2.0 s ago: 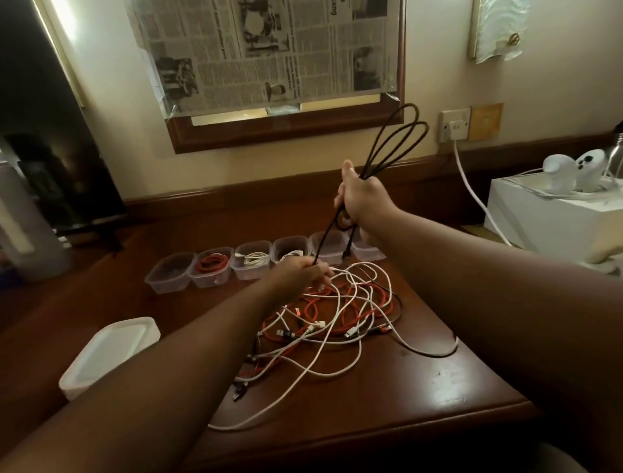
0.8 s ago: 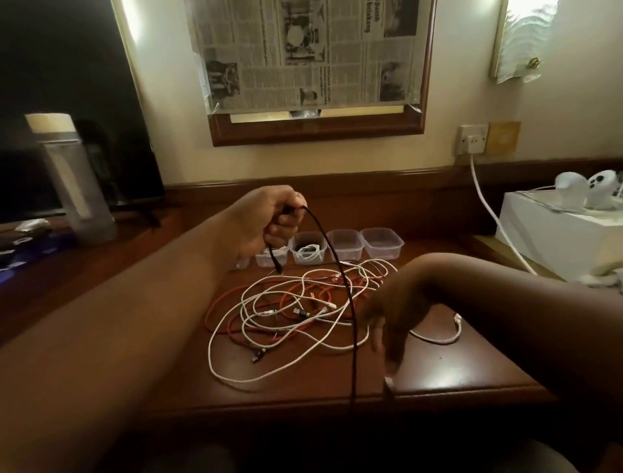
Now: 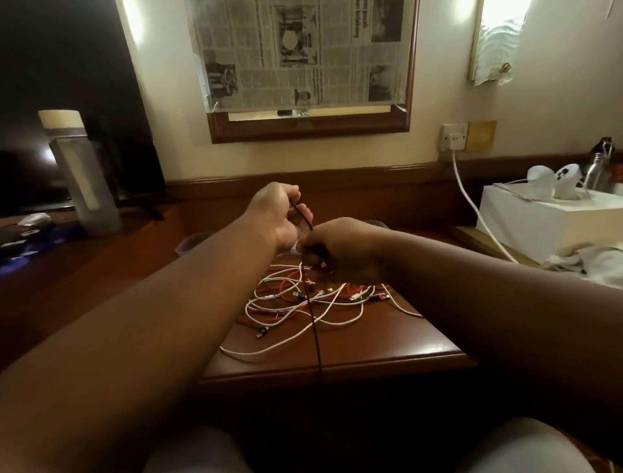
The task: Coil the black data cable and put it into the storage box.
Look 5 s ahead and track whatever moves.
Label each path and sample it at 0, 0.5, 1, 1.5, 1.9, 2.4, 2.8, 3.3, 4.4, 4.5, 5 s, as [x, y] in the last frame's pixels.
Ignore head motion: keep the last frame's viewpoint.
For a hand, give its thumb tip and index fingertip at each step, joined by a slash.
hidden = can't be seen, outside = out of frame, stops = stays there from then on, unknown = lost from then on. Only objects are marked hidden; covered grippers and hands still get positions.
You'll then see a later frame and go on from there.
black data cable: [308, 288] [327, 213] [297, 270] [288, 265] [297, 283] [285, 295] [343, 209] [335, 229] [336, 246] [340, 245] [345, 247]
left hand: [297, 193]/[302, 195] [319, 213]/[333, 221] [312, 211]/[315, 220] [318, 209]/[321, 215] [320, 222]/[325, 223] [331, 237]/[336, 237] [328, 239]/[338, 245] [324, 221]/[332, 228] [328, 229]/[331, 229] [327, 236]/[332, 229] [339, 239]/[347, 241]
right hand: [299, 242]/[296, 257] [332, 158]/[316, 163] [328, 179]/[329, 188] [323, 199]/[331, 220] [311, 212]/[322, 235] [329, 189]/[331, 219] [370, 171]/[339, 185] [326, 199]/[330, 231] [342, 232]/[340, 245] [347, 232]/[345, 244] [349, 234]/[347, 246]

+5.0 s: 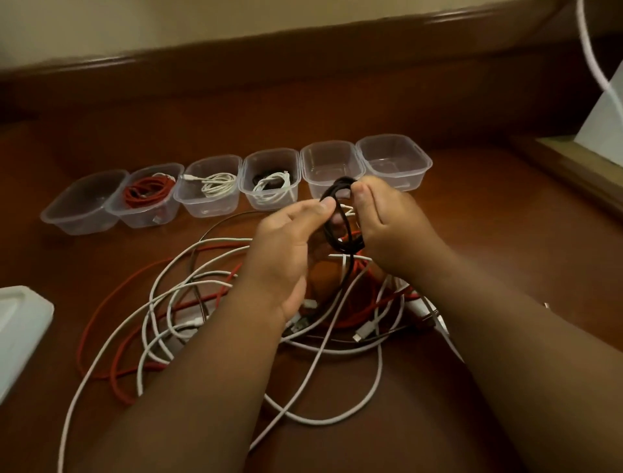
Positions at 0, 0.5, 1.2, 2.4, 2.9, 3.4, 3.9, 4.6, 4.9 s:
black data cable: [344, 216] [337, 220] [354, 189] [351, 200] [364, 186] [336, 189] [328, 192] [325, 206] [318, 203]
left hand: [328, 203]/[346, 205] [327, 226]/[331, 200] [308, 202]/[324, 200] [326, 226]/[327, 196] [329, 216]/[337, 203] [304, 208]/[316, 197] [307, 198]/[317, 190] [298, 198]/[311, 192] [288, 194]/[302, 183]
right hand: [352, 185]/[348, 209] [346, 193]/[351, 209] [381, 159]/[368, 189] [367, 173]/[360, 193] [391, 166]/[374, 187] [353, 187]/[334, 200] [351, 189]/[328, 190] [343, 197]/[329, 211] [310, 222]/[316, 222]

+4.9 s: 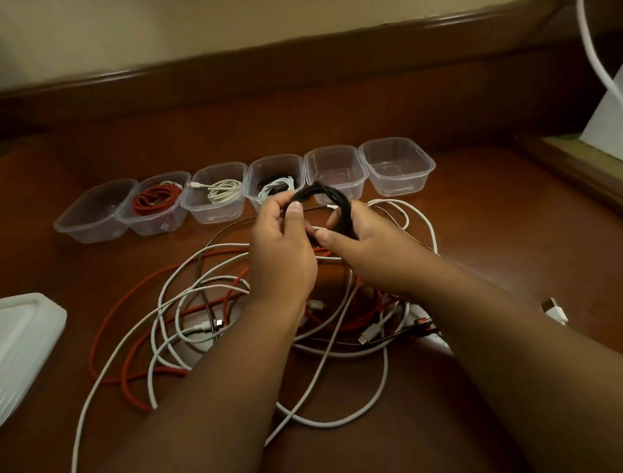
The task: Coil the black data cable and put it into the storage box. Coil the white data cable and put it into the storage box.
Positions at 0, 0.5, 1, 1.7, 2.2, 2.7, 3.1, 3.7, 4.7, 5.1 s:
black data cable: [321, 207] [321, 221] [321, 212] [306, 170] [215, 189] [213, 194] [209, 197] stops
white data cable: [320, 363] [320, 363] [320, 363] [320, 363] [320, 363] [320, 363] [252, 290] [176, 130] [450, 81] [182, 273]
left hand: [291, 199]/[305, 188] [300, 206]/[302, 194] [295, 201]/[296, 185] [241, 172]/[241, 166] [208, 200]/[191, 179] [208, 198]/[196, 183] [237, 292]/[238, 291] [139, 122]/[171, 179] [194, 344]/[193, 379] [149, 141]/[115, 148]
right hand: [313, 226]/[320, 226] [331, 222]/[321, 226] [337, 205]/[329, 207] [313, 159]/[310, 162] [214, 176]/[214, 177] [217, 182]/[223, 181] [241, 276]/[247, 269] [144, 133]/[170, 214] outside/[425, 59] [71, 334]/[84, 391]

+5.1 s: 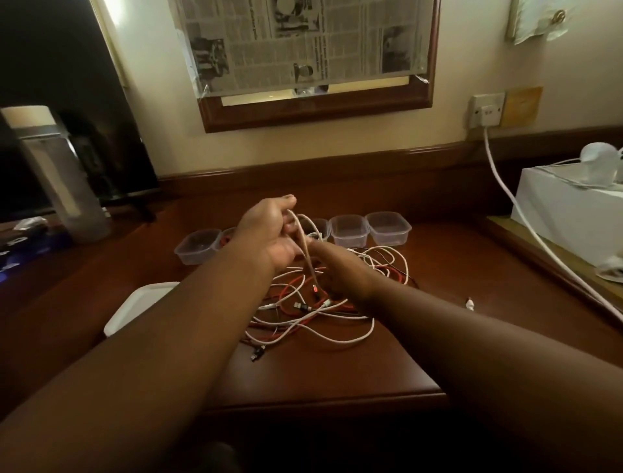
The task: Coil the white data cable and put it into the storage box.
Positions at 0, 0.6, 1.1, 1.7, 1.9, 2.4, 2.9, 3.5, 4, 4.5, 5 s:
white data cable: [304, 239] [322, 200] [372, 179] [327, 214] [333, 207] [364, 207] [384, 213] [358, 257] [370, 281] [351, 247] [337, 261]
left hand: [297, 204]/[296, 204] [274, 203]/[309, 207] [328, 237]/[321, 247] [308, 214]/[317, 199] [308, 207]/[314, 197] [343, 276]/[355, 291] [348, 288]/[366, 305] [278, 252]/[276, 267] [309, 219]/[318, 234] [333, 245]/[339, 258] [329, 267]/[337, 270]
right hand: [297, 236]/[286, 259] [326, 205]/[324, 230] [365, 185]/[359, 203] [307, 244]/[312, 245] [313, 233]/[312, 236] [341, 224]/[339, 224] [353, 241]/[356, 240] [381, 291]/[366, 283] [364, 229]/[371, 235] [316, 269]/[319, 280] [326, 219]/[314, 225]

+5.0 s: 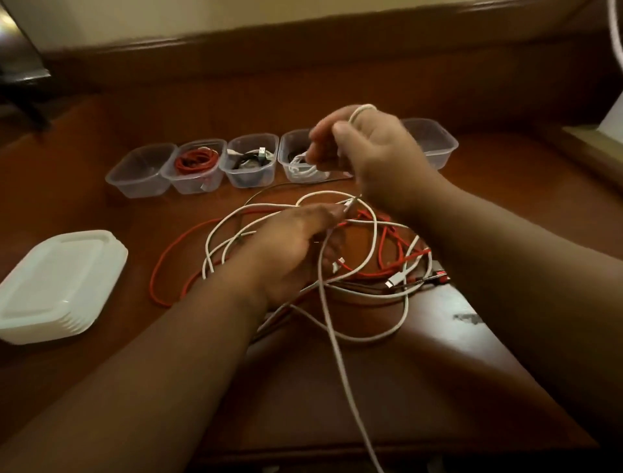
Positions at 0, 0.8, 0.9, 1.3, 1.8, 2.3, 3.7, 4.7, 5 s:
white data cable: [350, 200] [409, 203] [418, 111] [373, 193] [276, 178] [319, 317] [422, 79] [342, 163] [337, 203]
left hand: [340, 213]/[355, 220] [373, 227]/[404, 252] [364, 221]/[387, 243] [316, 141]/[350, 185] [291, 173]/[247, 208] [245, 71]/[329, 124] [364, 254]/[407, 252] [367, 141]/[348, 174] [339, 155]/[350, 171]
right hand: [338, 125]/[316, 138] [444, 11]/[412, 85] [366, 112]/[376, 180] unknown

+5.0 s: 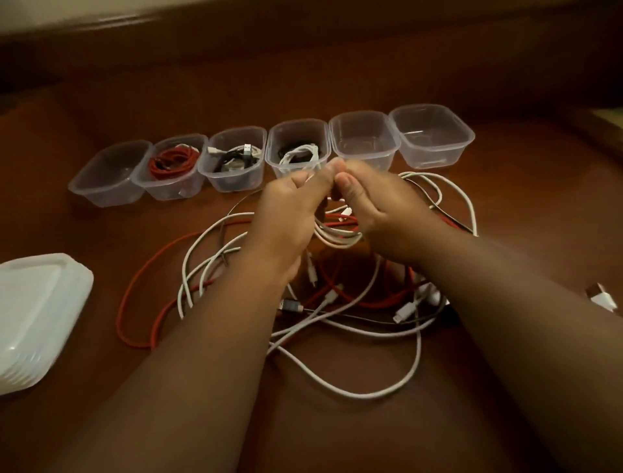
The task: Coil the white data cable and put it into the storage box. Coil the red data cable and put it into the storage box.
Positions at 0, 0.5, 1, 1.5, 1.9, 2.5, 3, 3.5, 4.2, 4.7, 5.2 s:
white data cable: [334, 219] [354, 185] [346, 206] [348, 196] [351, 195] [377, 169] [360, 173] [348, 186] [339, 174] [377, 104] [364, 140]
left hand: [334, 161]/[348, 180] [333, 160]/[338, 153] [346, 191]/[345, 161] [342, 196]/[344, 167] [335, 196]/[343, 167] [348, 166]/[347, 175] [355, 187]/[364, 176] [339, 188]/[347, 180] [318, 178]/[327, 146] [349, 150]/[352, 142] [358, 159]/[352, 144]
right hand: [334, 171]/[319, 183] [371, 150]/[362, 174] [351, 172]/[356, 188] [355, 168]/[358, 182] [357, 166]/[360, 181] [397, 128]/[385, 163] [387, 148]/[371, 174] [366, 158]/[358, 191] [361, 160]/[364, 184] [390, 82]/[392, 99] [362, 109]/[371, 100]

